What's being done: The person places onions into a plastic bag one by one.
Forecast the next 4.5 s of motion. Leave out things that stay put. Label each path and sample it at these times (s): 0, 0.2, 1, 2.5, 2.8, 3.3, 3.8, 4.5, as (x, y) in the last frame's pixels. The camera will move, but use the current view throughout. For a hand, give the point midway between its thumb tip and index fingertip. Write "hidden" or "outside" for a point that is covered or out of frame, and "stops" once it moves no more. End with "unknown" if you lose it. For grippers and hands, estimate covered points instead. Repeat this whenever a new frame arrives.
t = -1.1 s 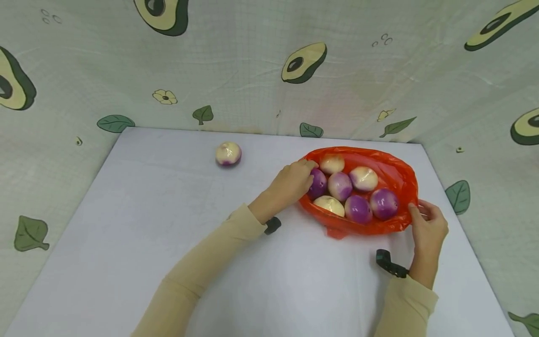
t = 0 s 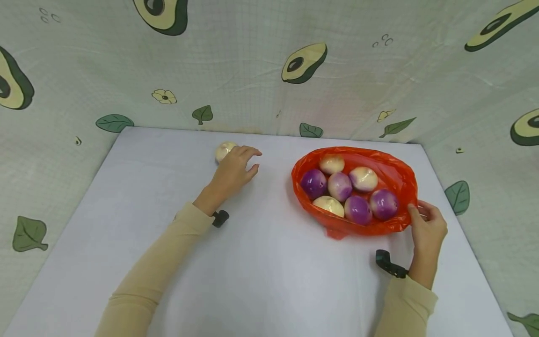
purple and white onion: (227, 153) (227, 153) (226, 151) (222, 146) (228, 148) (265, 143) (322, 156) (359, 166)
left hand: (259, 160) (248, 160) (226, 157) (223, 144) (229, 145) (266, 143) (324, 159) (364, 166)

